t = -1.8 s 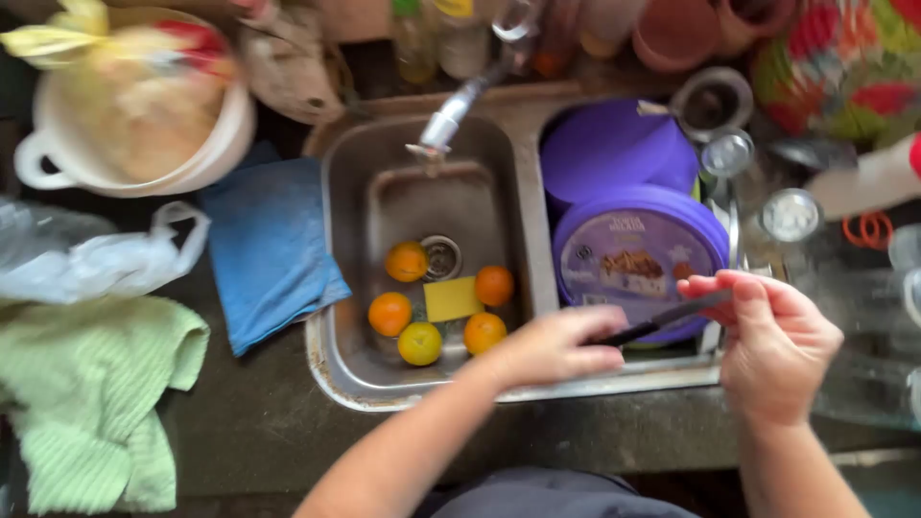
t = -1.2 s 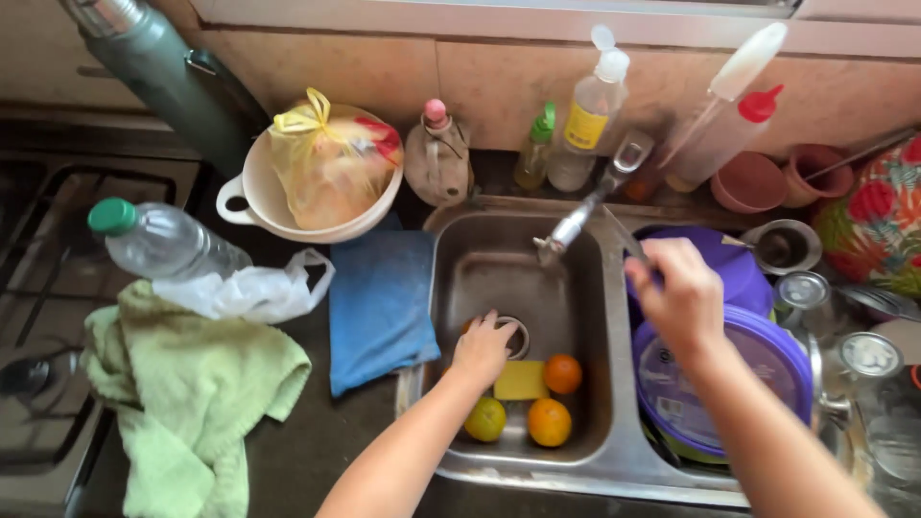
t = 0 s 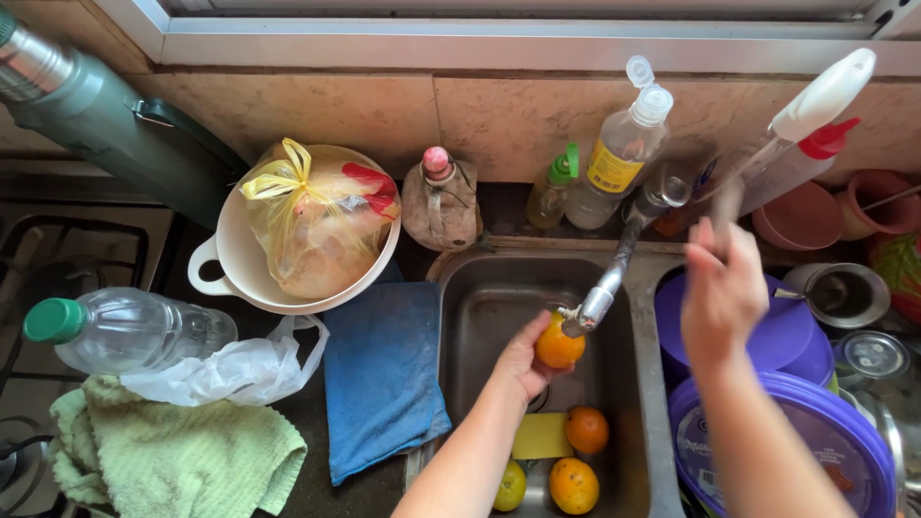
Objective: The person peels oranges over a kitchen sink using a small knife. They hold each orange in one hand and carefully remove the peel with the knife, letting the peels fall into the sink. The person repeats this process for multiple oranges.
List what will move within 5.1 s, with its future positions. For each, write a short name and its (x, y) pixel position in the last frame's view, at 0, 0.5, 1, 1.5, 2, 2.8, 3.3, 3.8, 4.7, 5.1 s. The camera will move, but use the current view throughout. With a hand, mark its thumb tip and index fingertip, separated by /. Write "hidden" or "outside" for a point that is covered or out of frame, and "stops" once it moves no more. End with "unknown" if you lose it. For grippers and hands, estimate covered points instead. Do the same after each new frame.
small knife: (724, 219) (557, 319) (549, 318) (554, 312) (559, 306) (560, 308) (599, 269) (652, 217) (565, 398) (553, 387)
orange: (560, 342) (544, 353) (537, 345) (536, 338) (550, 325) (545, 328) (519, 324) (548, 379) (558, 429) (551, 418)
left hand: (547, 313)/(553, 322) (541, 321)/(545, 318) (529, 317)/(538, 313) (519, 313)/(546, 311) (548, 295)/(547, 299) (543, 310)/(534, 308) (505, 296)/(502, 299) (536, 327)/(552, 348) (542, 379)/(558, 388) (520, 381)/(534, 384)
right hand: (702, 253)/(701, 233) (543, 365)/(578, 362) (535, 360)/(570, 369) (539, 359)/(566, 376) (549, 339)/(583, 363) (559, 332)/(563, 358) (596, 332)/(587, 388) (657, 243)/(663, 212) (559, 438)/(596, 448) (557, 423)/(580, 437)

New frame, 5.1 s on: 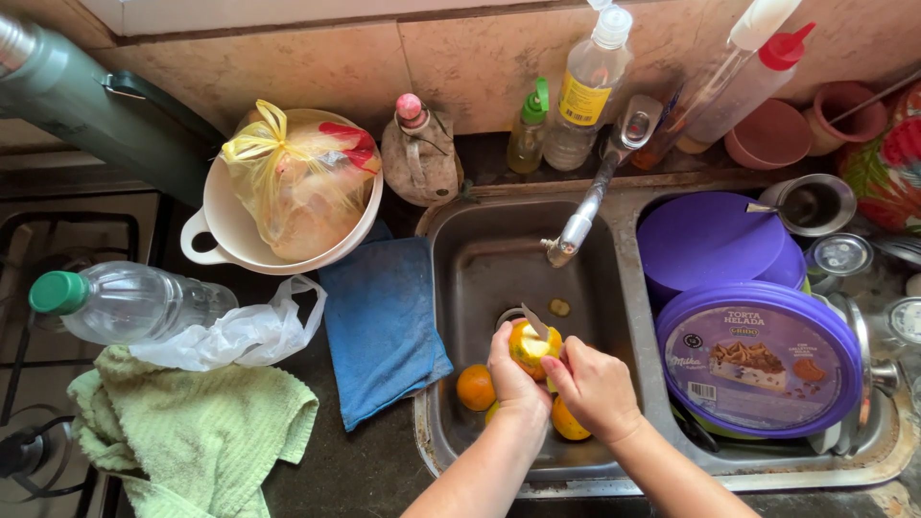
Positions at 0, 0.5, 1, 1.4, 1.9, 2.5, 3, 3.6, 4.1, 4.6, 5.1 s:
orange: (534, 348) (533, 335) (546, 343) (537, 332) (531, 327) (543, 336) (530, 328) (536, 333) (527, 333) (524, 329) (527, 342)
left hand: (507, 325)/(520, 326) (500, 322)/(513, 318) (549, 297)/(562, 321) (522, 301)/(523, 309) (504, 309)/(516, 313) (519, 284)/(549, 308) (485, 298)/(519, 308) (516, 276)/(553, 309) (486, 294)/(523, 314) (468, 310)/(512, 313) (483, 295)/(515, 313)
right hand: (546, 360)/(569, 371) (534, 354)/(566, 371) (560, 344)/(585, 352) (539, 347)/(572, 360) (534, 348)/(560, 364) (538, 362)/(580, 357) (530, 352)/(565, 356) (545, 334)/(575, 347) (536, 348)/(570, 362) (523, 355)/(555, 368) (550, 335)/(563, 359)

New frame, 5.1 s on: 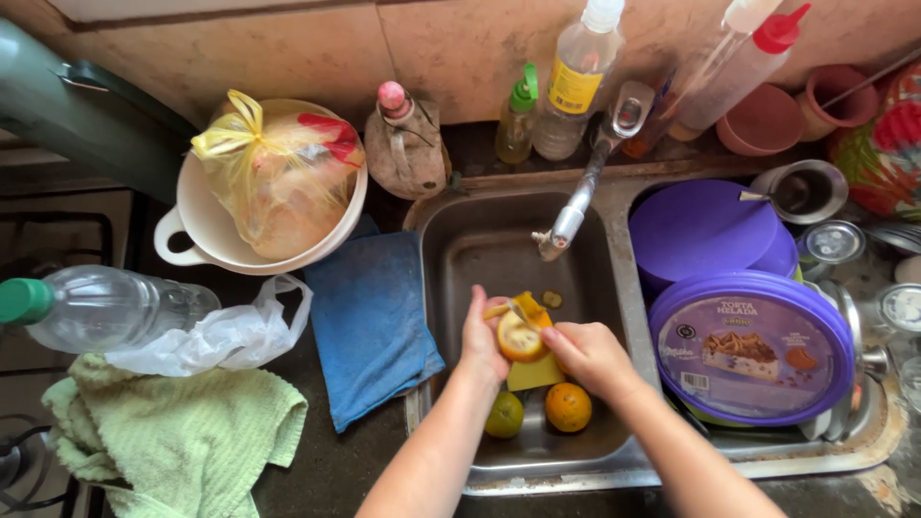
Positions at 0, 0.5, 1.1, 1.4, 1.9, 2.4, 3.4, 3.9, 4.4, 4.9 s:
small knife: (527, 319) (530, 320) (573, 320) (593, 320) (626, 319) (536, 311) (518, 332) (507, 333) (527, 310) (509, 330)
orange: (520, 335) (526, 342) (523, 341) (503, 322) (514, 335) (520, 331) (524, 335) (513, 328) (525, 330) (517, 332)
tightly curled peel strip: (531, 308) (530, 305) (523, 298) (524, 295) (541, 273) (457, 266) stops
left hand: (474, 288)/(507, 305) (478, 296)/(541, 307) (473, 296)/(529, 310) (451, 284)/(488, 298) (482, 279)/(534, 295) (501, 279)/(539, 301) (491, 299)/(527, 312) (474, 292)/(496, 306) (510, 283)/(527, 305) (487, 292)/(507, 309)
right hand: (543, 329)/(557, 352) (527, 360)/(568, 361) (533, 342)/(564, 360) (546, 326)/(549, 355) (587, 301)/(590, 305) (523, 357)/(561, 349) (530, 355)/(558, 359) (523, 349)/(543, 356) (523, 352)/(565, 358) (523, 354)/(552, 358)

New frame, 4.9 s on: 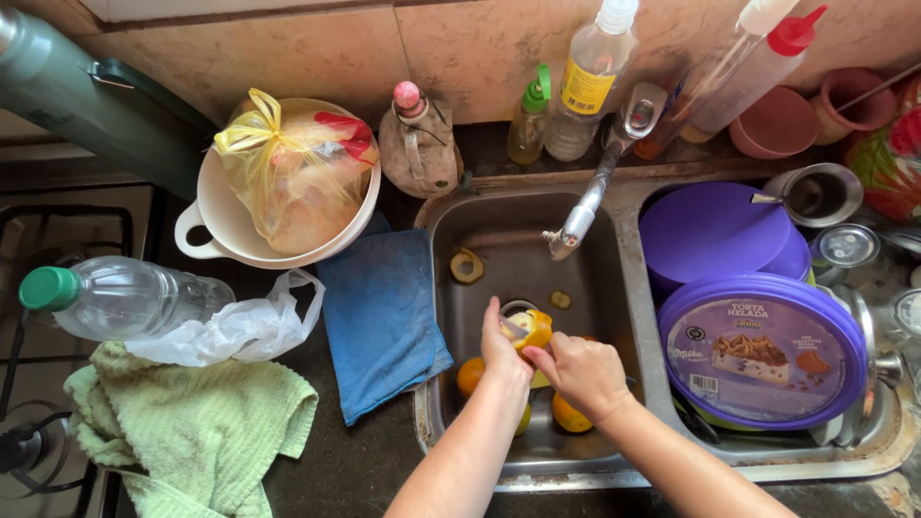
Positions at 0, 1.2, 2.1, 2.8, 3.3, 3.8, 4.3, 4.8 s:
small knife: (517, 329) (530, 316) (511, 330) (537, 310) (518, 321) (502, 337) (544, 300) (536, 305)
left hand: (496, 292)/(515, 309) (492, 287)/(526, 312) (465, 306)/(501, 322) (503, 280)/(536, 310) (483, 284)/(514, 312) (455, 308)/(498, 318) (511, 280)/(544, 304) (511, 281)/(531, 305)

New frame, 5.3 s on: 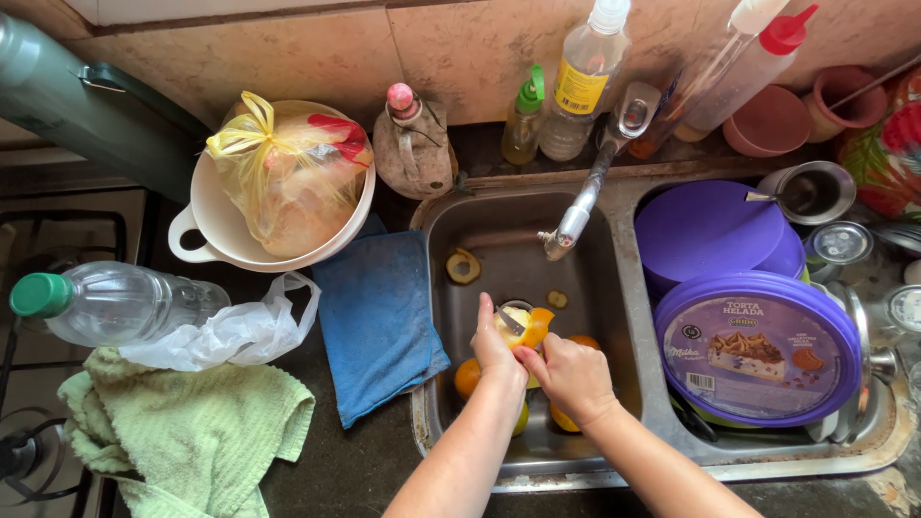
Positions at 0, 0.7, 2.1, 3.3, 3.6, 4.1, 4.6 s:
small knife: (514, 325) (539, 309) (506, 334) (544, 312) (533, 310) (527, 310) (512, 327)
long ring-shaped peel strip: (538, 324) (549, 318) (532, 319) (532, 286) stops
left hand: (487, 292)/(511, 311) (508, 290)/(533, 307) (501, 299)/(507, 315) (519, 296)/(536, 304) (513, 299)/(526, 303) (501, 301)/(511, 314) (495, 309)/(502, 320)

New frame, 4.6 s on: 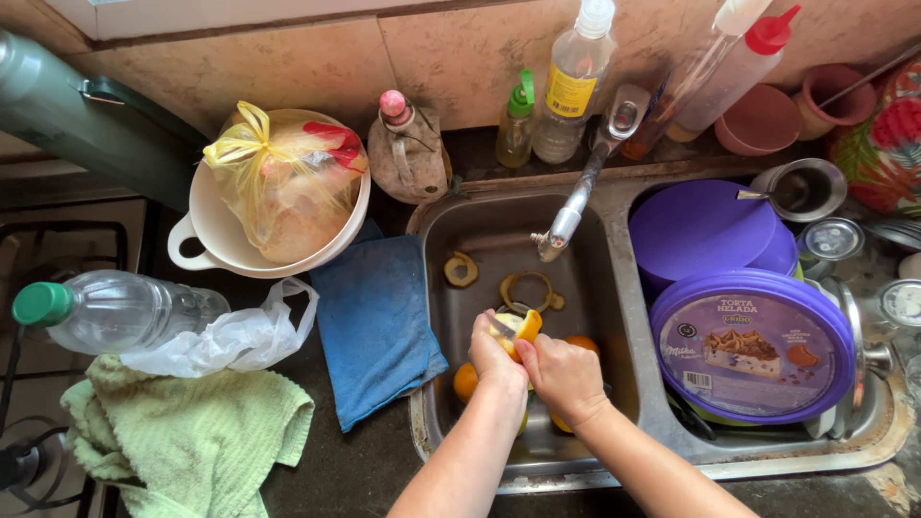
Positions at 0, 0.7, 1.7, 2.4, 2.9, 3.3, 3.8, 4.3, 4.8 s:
small knife: (507, 329) (531, 303) (518, 326) (548, 307) (546, 314) (536, 317) (520, 317) (513, 327) (515, 330)
orange: (511, 332) (520, 335) (512, 336) (529, 333) (530, 341) (524, 339) stops
left hand: (489, 312)/(496, 323) (509, 304)/(523, 304) (492, 313)/(502, 322) (513, 299)/(532, 303) (523, 304)/(536, 309) (514, 307)/(522, 312) (509, 315)/(515, 324) (500, 322)/(506, 332) (515, 307)/(517, 315)
right hand: (522, 345)/(544, 364) (515, 362)/(550, 352) (526, 353)/(556, 376) (526, 361)/(565, 351) (520, 370)/(562, 359) (520, 360)/(557, 373) (519, 361)/(561, 385) (513, 364)/(553, 364) (513, 369)/(553, 356)

